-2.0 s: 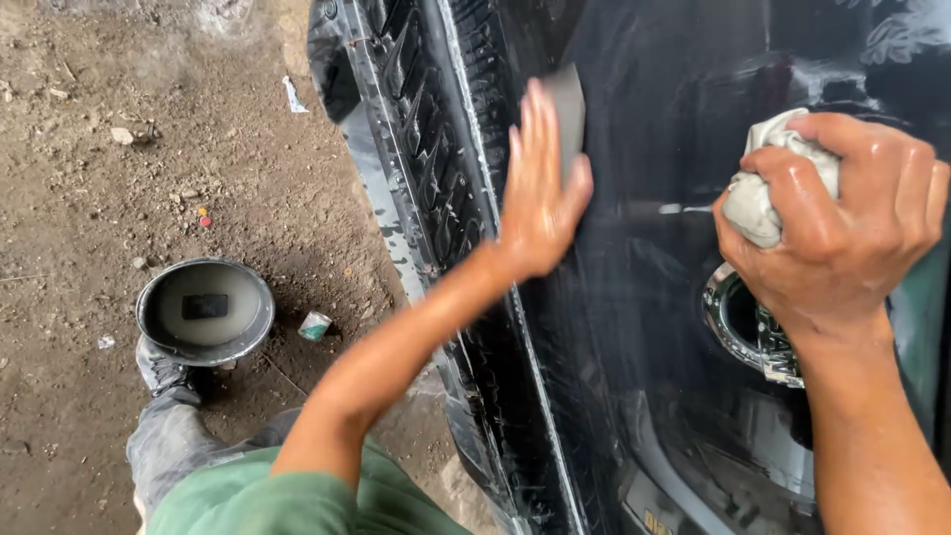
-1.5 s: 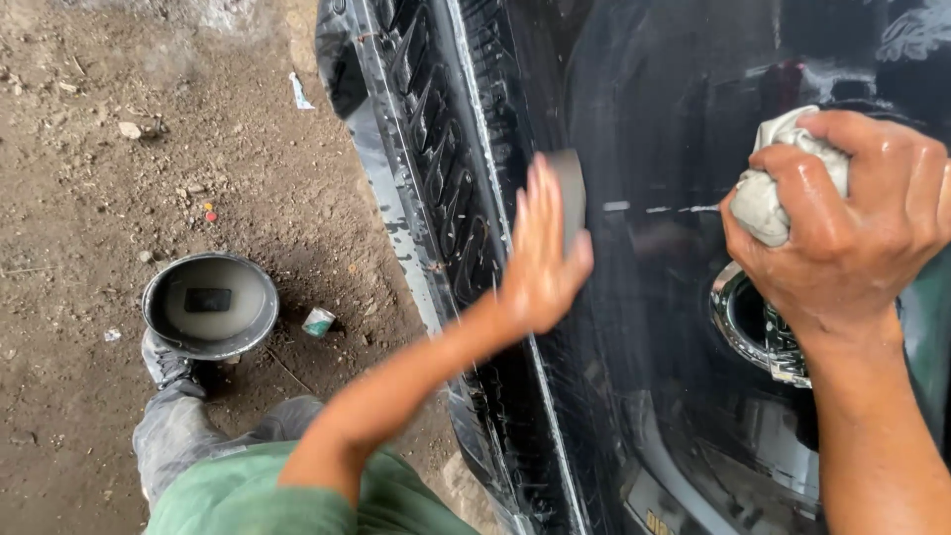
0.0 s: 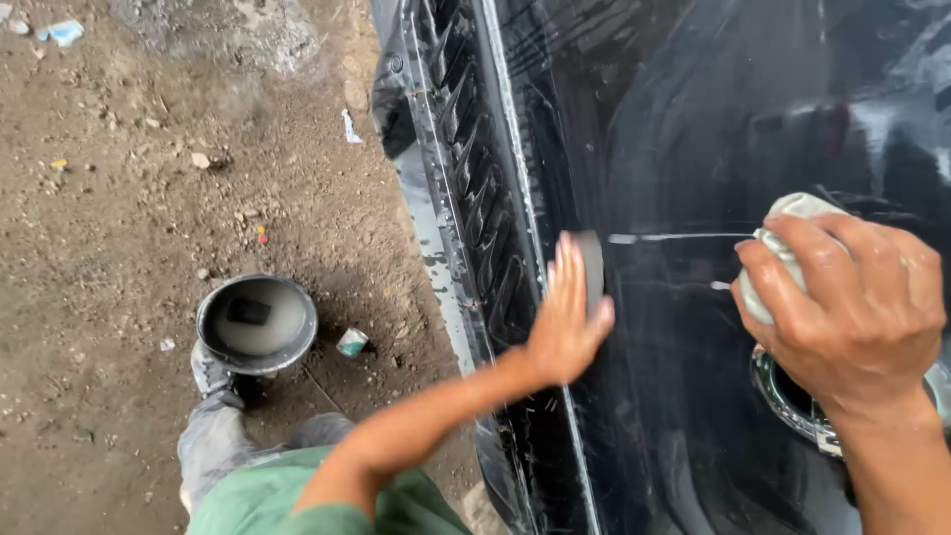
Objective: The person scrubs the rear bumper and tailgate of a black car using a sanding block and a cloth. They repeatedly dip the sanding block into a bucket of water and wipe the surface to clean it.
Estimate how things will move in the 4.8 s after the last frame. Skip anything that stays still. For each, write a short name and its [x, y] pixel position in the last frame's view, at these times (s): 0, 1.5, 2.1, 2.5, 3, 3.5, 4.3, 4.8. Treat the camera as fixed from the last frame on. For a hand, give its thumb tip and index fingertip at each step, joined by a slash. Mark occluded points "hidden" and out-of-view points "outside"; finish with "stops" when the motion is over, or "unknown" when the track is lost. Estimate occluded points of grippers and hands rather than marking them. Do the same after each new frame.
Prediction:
gray sanding block: [587, 272] [541, 127] [550, 245] [554, 253] [540, 160] [530, 92] [526, 95] [538, 130]
crumpled white cloth: [788, 257] [782, 267] [776, 270] [773, 256] [764, 255] [753, 244] [754, 236] [746, 237]
left hand: [604, 293]/[566, 238] [566, 180]/[527, 136] [564, 252]/[532, 202] [569, 266]/[532, 212] [561, 197]/[523, 149] [555, 147]/[520, 107] [550, 132]/[512, 93] [556, 163]/[522, 119]
right hand: [760, 255]/[754, 244] [752, 262]/[756, 257] [751, 269]/[753, 259] [742, 256]/[747, 248] [736, 255]/[741, 246] [726, 247]/[729, 238] [726, 240]/[732, 231] [716, 235]/[723, 221]

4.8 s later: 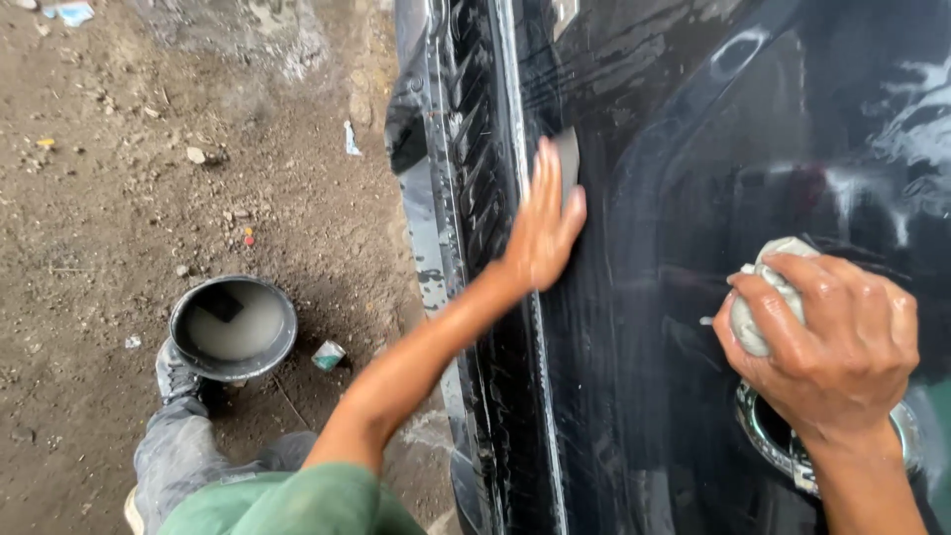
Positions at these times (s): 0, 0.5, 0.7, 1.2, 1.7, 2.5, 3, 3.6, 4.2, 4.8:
gray sanding block: [563, 166] [574, 237] [565, 158] [571, 119] [580, 184] [591, 182] [598, 245] [607, 136] [608, 311] [585, 159]
crumpled white cloth: [771, 296] [772, 285] [769, 287] [776, 282] [766, 274] [771, 273] [773, 274] [781, 272] [786, 276] [781, 268]
left hand: [579, 201]/[546, 153] [587, 251]/[555, 198] [585, 199]/[551, 154] [594, 173]/[558, 123] [591, 209]/[558, 156] [603, 212]/[570, 154] [612, 244]/[578, 181] [625, 192]/[588, 129] [622, 314]/[592, 243] [608, 209]/[569, 149]
right hand: [742, 291]/[751, 279] [742, 287]/[747, 272] [739, 284]/[744, 271] [747, 277]/[753, 265] [738, 273]/[741, 260] [742, 267]/[745, 258] [743, 264]/[746, 255] [752, 264]/[757, 254] [756, 265]/[762, 253] [754, 256]/[760, 249]

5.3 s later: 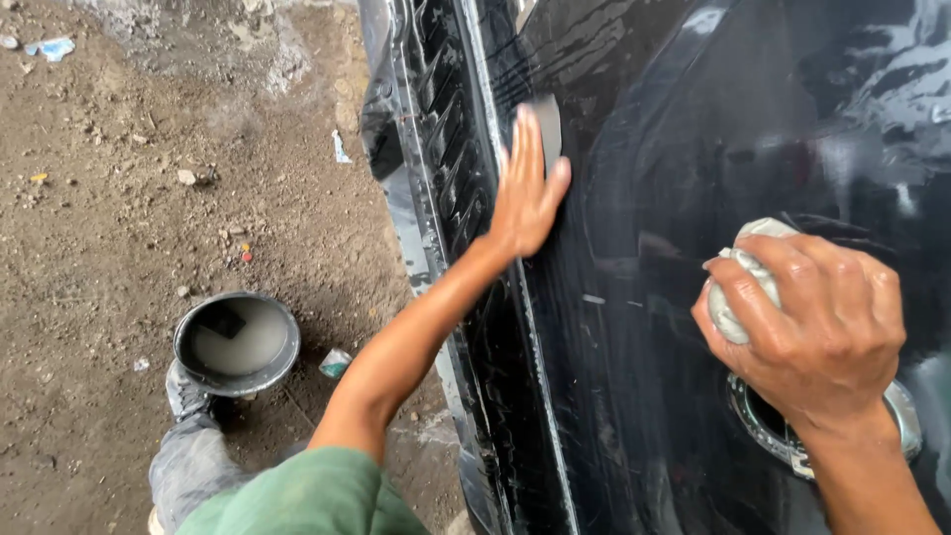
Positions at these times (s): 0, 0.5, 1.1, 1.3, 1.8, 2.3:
gray sanding block: [545, 134] [533, 151] [545, 275] [522, 132] [512, 134] [547, 162]
left hand: [570, 180]/[529, 130] [554, 195]/[517, 149] [557, 275]/[523, 225] [542, 156]/[505, 118] [537, 166]/[501, 132] [570, 185]/[528, 135]
right hand: [722, 275]/[724, 264] [715, 273]/[721, 258] [723, 267]/[726, 255] [722, 271]/[723, 257] [711, 271]/[715, 254] [709, 263]/[706, 251]

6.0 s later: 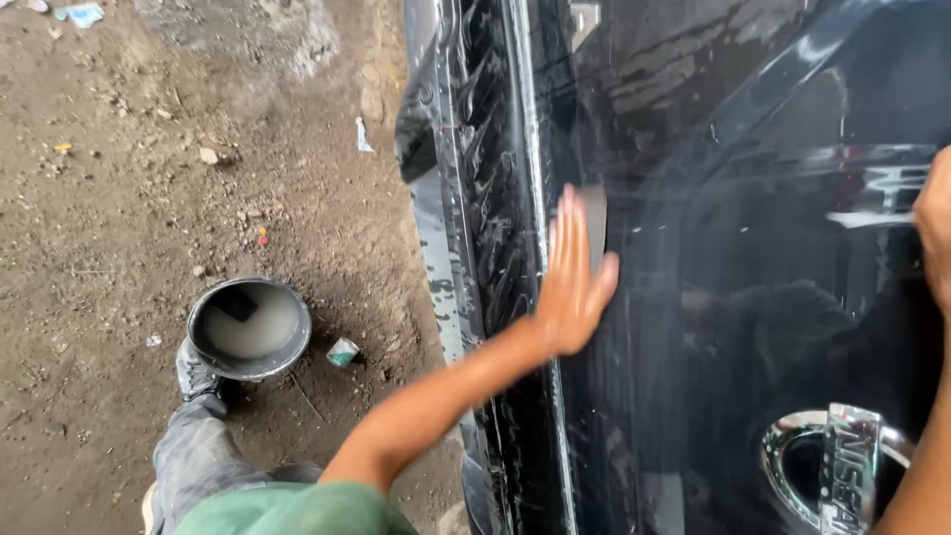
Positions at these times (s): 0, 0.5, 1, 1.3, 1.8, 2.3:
gray sanding block: [588, 227] [575, 288] [571, 263] [587, 197] [636, 293] [588, 158]
crumpled white cloth: hidden hidden [920, 145] [918, 131] [905, 138] [901, 163]
left hand: [613, 262]/[571, 201] [595, 297]/[556, 244] [595, 281]/[557, 231] [607, 239]/[567, 187] [651, 299]/[613, 227] [613, 206]/[569, 149]

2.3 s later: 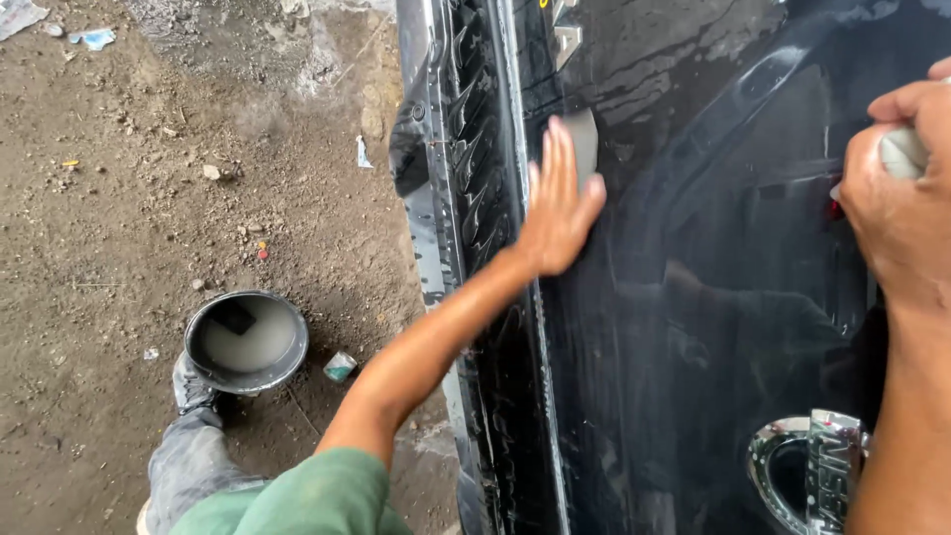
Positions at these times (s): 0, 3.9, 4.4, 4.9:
gray sanding block: [580, 152] [589, 263] [582, 225] [575, 176]
crumpled white cloth: [906, 152] hidden hidden [917, 429]
left hand: [604, 201]/[562, 143] [615, 282]/[571, 241] [607, 243]/[564, 204] [600, 197]/[558, 158]

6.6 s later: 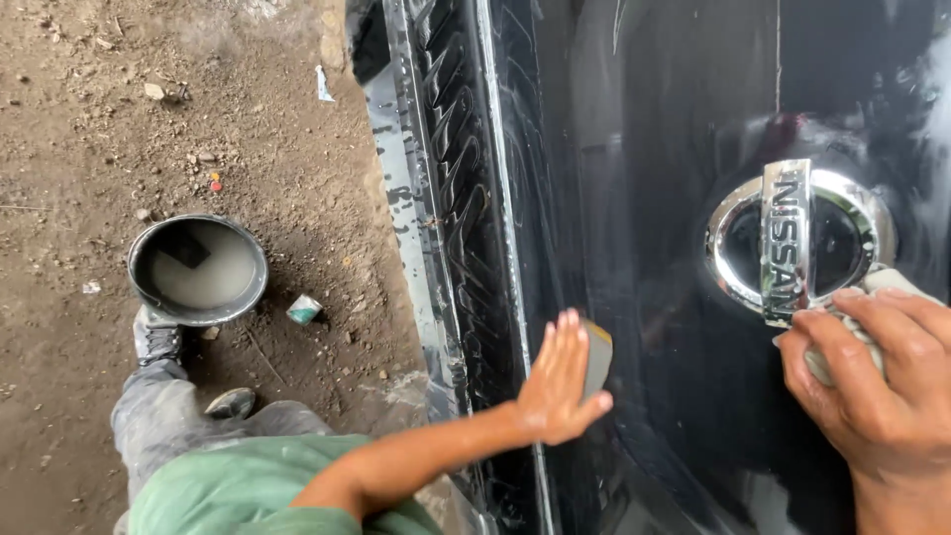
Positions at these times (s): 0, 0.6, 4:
gray sanding block: [591, 360] [565, 211] [583, 358]
crumpled white cloth: [857, 330] [897, 381] hidden
left hand: [607, 395]/[580, 324] [587, 248]/[545, 182] [603, 373]/[563, 314]
right hand: [806, 326]/[812, 324] [851, 377]/[856, 374] unknown

